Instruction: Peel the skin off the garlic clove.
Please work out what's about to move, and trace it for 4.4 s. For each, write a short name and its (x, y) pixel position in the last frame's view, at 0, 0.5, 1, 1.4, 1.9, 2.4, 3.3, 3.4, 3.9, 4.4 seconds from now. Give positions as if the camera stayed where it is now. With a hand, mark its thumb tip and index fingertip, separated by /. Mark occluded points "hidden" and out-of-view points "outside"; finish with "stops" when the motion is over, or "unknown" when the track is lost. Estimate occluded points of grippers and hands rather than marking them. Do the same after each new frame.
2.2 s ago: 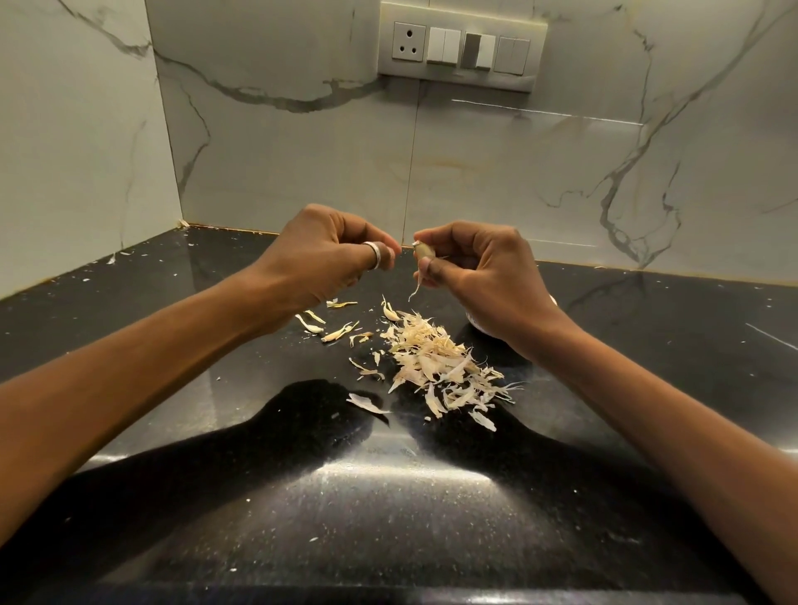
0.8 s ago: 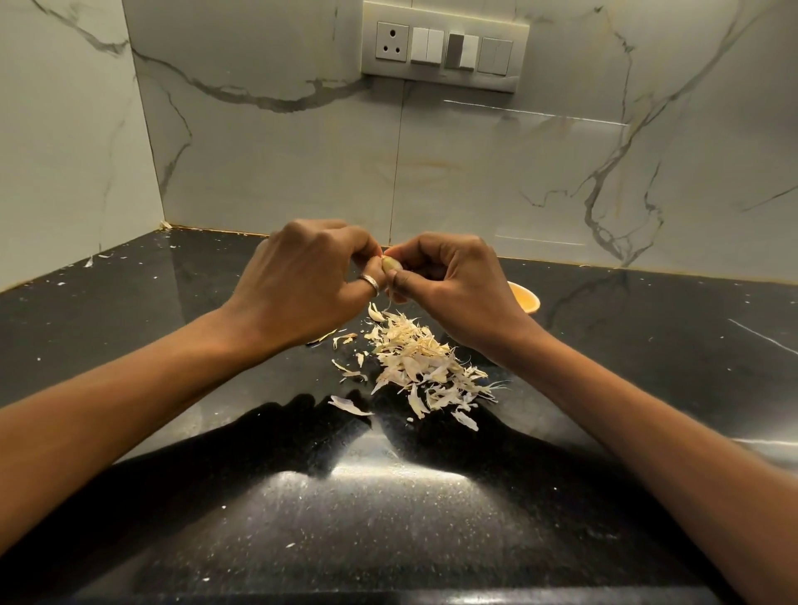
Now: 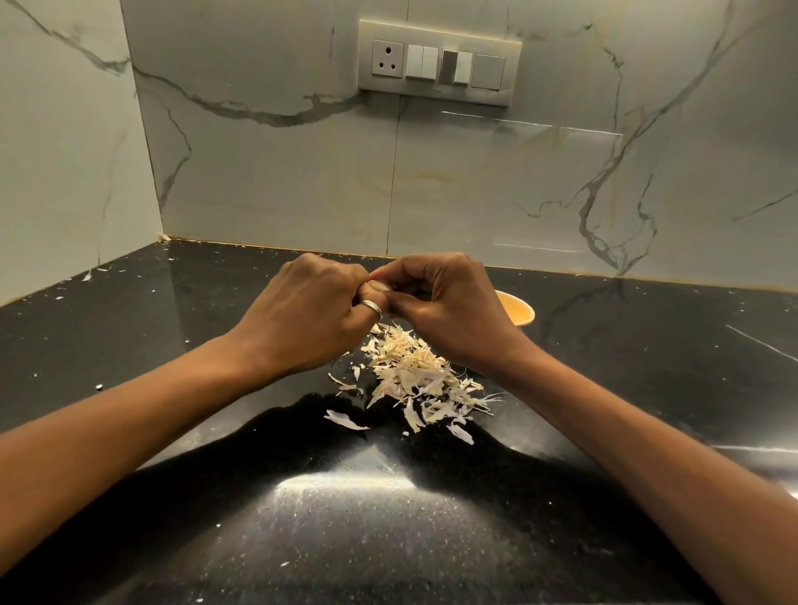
garlic clove: (379, 288) (383, 285) (394, 270) (382, 263) (375, 284) (384, 293) (384, 282) (382, 277) (381, 298) (382, 297)
left hand: (372, 286)/(346, 313) (380, 274)/(370, 309) (392, 296)/(392, 287) (389, 269)/(397, 271) (369, 261)/(381, 293) (381, 273)/(394, 294) (377, 262)/(400, 285) (374, 259)/(398, 280) (382, 274)/(395, 302) (382, 277)/(394, 309)
right hand: (376, 297)/(371, 282) (382, 292)/(376, 281) (387, 281)/(392, 268) (399, 264)/(400, 262) (386, 281)/(378, 291) (384, 290)/(403, 326) (395, 279)/(399, 313) (400, 275)/(398, 308) (389, 290)/(404, 326) (387, 293)/(413, 324)

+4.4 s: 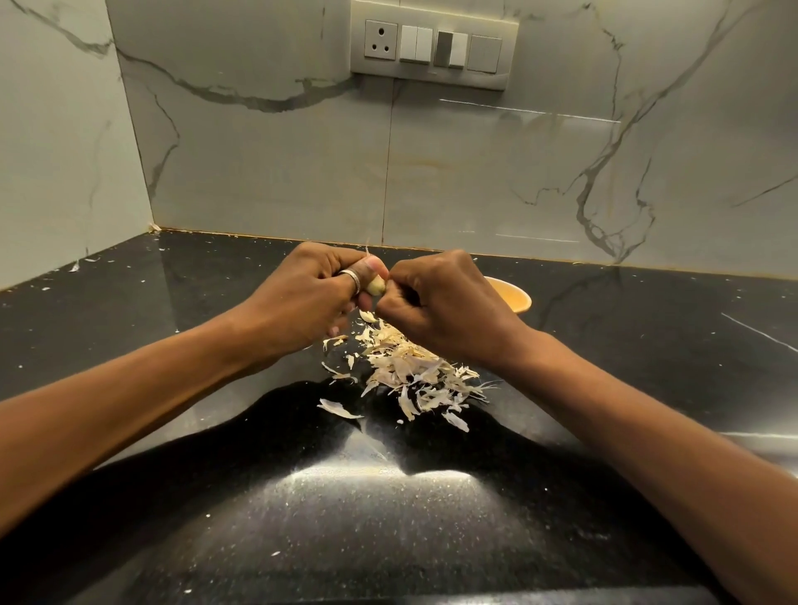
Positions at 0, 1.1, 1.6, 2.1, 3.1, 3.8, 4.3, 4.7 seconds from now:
garlic clove: (375, 284) (382, 282) (391, 269) (382, 280) (375, 258) (395, 253) (388, 267) (384, 289)
left hand: (375, 264)/(388, 297) (374, 264)/(389, 282) (373, 265)/(381, 271) (362, 283)/(368, 293) (368, 260)/(374, 276) (356, 260)/(366, 280) (350, 260)/(353, 280) (348, 262)/(347, 279)
right hand: (380, 280)/(407, 312) (399, 267)/(411, 283) (382, 281)/(386, 273) (381, 288)/(380, 278) (386, 262)/(375, 257) (410, 234)/(387, 250) (403, 263)/(383, 264) (394, 292)/(377, 284)

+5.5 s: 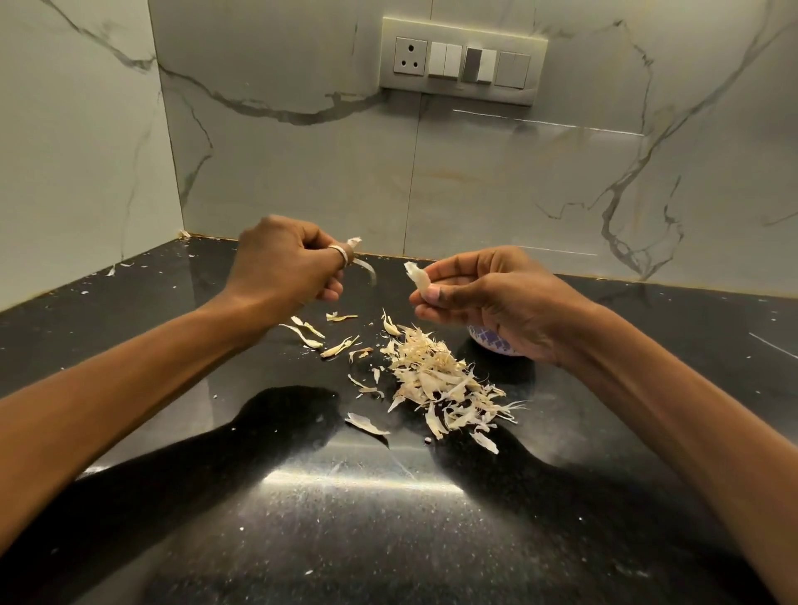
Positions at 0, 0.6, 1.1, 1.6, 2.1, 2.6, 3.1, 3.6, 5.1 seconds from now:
garlic clove: (420, 279) (424, 296) (428, 288) (409, 290) (411, 293) (408, 281) (416, 279) (410, 290) (421, 259)
left hand: (348, 247)/(346, 260) (410, 304)/(411, 285) (397, 291)/(405, 275) (407, 290)/(407, 282) (396, 289)/(401, 298) (384, 279)/(390, 285) (397, 281)/(399, 284) (393, 283)/(394, 288) (392, 285)/(385, 291)
right hand: (432, 303)/(419, 290) (417, 316)/(416, 282) (416, 312)/(415, 263) (411, 301)/(406, 286) (407, 304)/(408, 280) (413, 298)/(410, 275) (414, 296)/(411, 269) (405, 306)/(399, 275) (425, 280)/(422, 253)

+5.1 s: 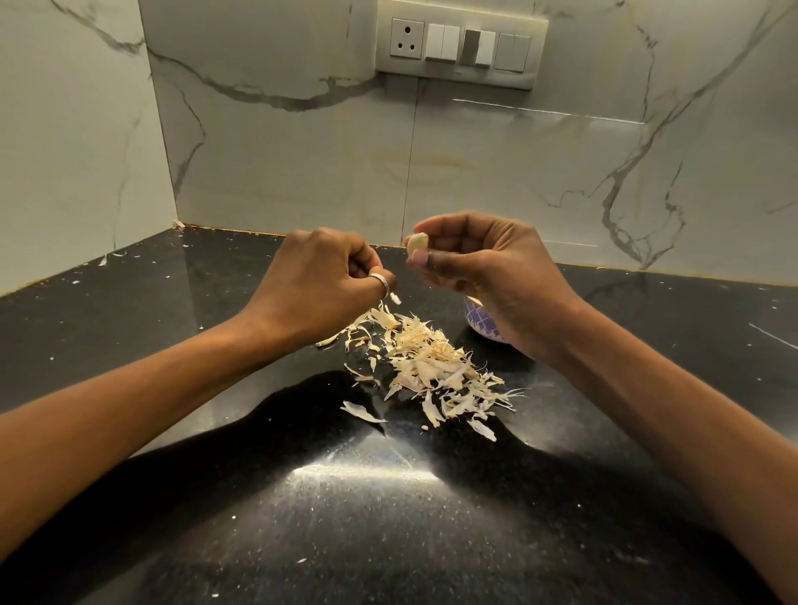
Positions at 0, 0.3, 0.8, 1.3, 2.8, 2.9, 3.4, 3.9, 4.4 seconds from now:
garlic clove: (418, 244) (417, 252) (414, 272) (413, 276) (414, 257) (413, 256) (407, 265) (414, 256) (419, 251)
left hand: (388, 272)/(382, 278) (393, 257)/(384, 268) (406, 263)/(405, 262) (405, 266)/(400, 275) (389, 251)/(392, 244) (401, 254)/(399, 241) (403, 255)/(396, 256) (407, 247)/(402, 216) (396, 260)/(399, 252)
right hand: (422, 266)/(419, 239) (419, 278)/(418, 248) (407, 280)/(409, 264) (410, 284)/(406, 265) (413, 277)/(414, 253) (415, 278)/(415, 253) (405, 287)/(409, 261) (418, 277)/(414, 255) (425, 271)/(421, 249)

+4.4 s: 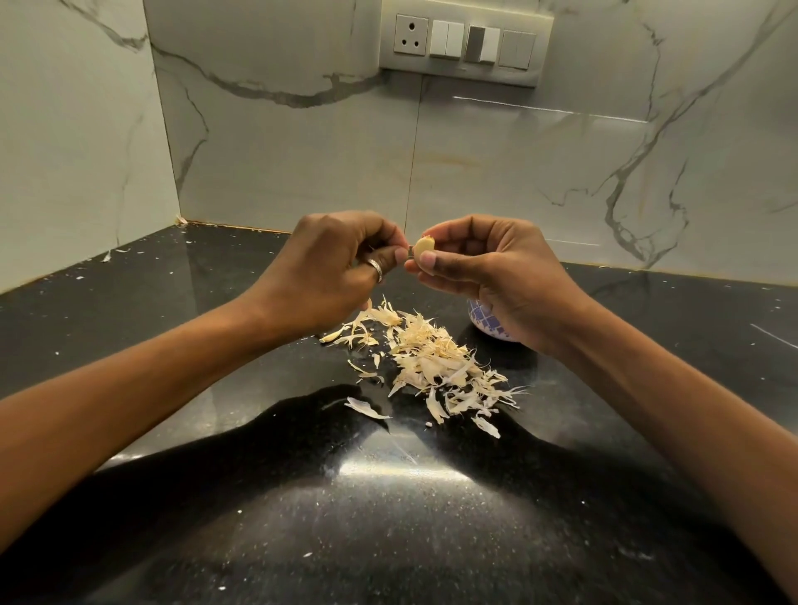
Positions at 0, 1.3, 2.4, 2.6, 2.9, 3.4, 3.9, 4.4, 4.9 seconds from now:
garlic clove: (423, 248) (416, 253) (405, 275) (409, 271) (421, 239) (421, 251) (425, 250) (420, 264) (421, 280)
left hand: (400, 257)/(403, 249) (382, 263)/(383, 277) (394, 268)/(393, 272) (389, 261)/(389, 273) (384, 270)/(382, 286) (402, 265)/(387, 273) (408, 248)/(400, 244) (407, 257)/(410, 243) (407, 282)/(403, 276)
right hand: (429, 268)/(425, 247) (416, 272)/(416, 244) (411, 286)/(401, 251) (413, 285)/(404, 246) (428, 258)/(422, 216) (426, 263)/(416, 233) (434, 260)/(414, 241) (431, 270)/(403, 256) (431, 281)/(402, 272)

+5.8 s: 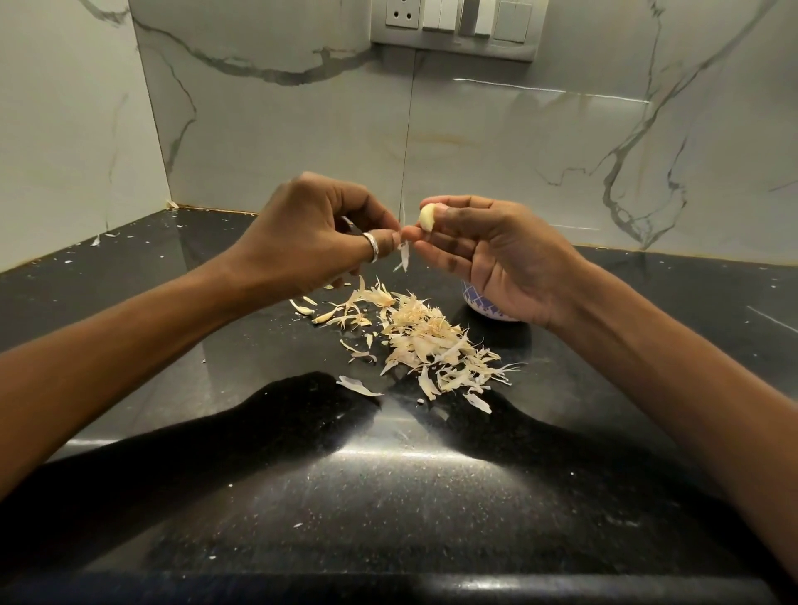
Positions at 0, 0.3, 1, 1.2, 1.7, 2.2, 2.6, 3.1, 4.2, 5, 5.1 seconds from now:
garlic clove: (429, 217) (410, 225) (413, 228) (417, 227) (418, 226) (409, 229) (421, 229) (437, 225) hidden hidden hidden
left hand: (400, 239)/(395, 233) (397, 234)/(400, 224) (382, 222)/(379, 227) (381, 220)/(377, 226) (406, 228)/(401, 219) (409, 230)/(397, 231) (370, 205)/(364, 223) (381, 225)/(388, 216) (389, 252)/(389, 231) (367, 237)/(360, 244) (360, 238)/(352, 247)
right hand: (435, 219)/(419, 208) (422, 224)/(416, 223) (423, 235)/(405, 220) (428, 232)/(408, 217) (430, 232)/(409, 215) (418, 238)/(404, 220) (430, 231)/(405, 214) (431, 238)/(435, 223) (494, 225)/(506, 249) (425, 309)/(440, 310) (451, 351)/(448, 325)

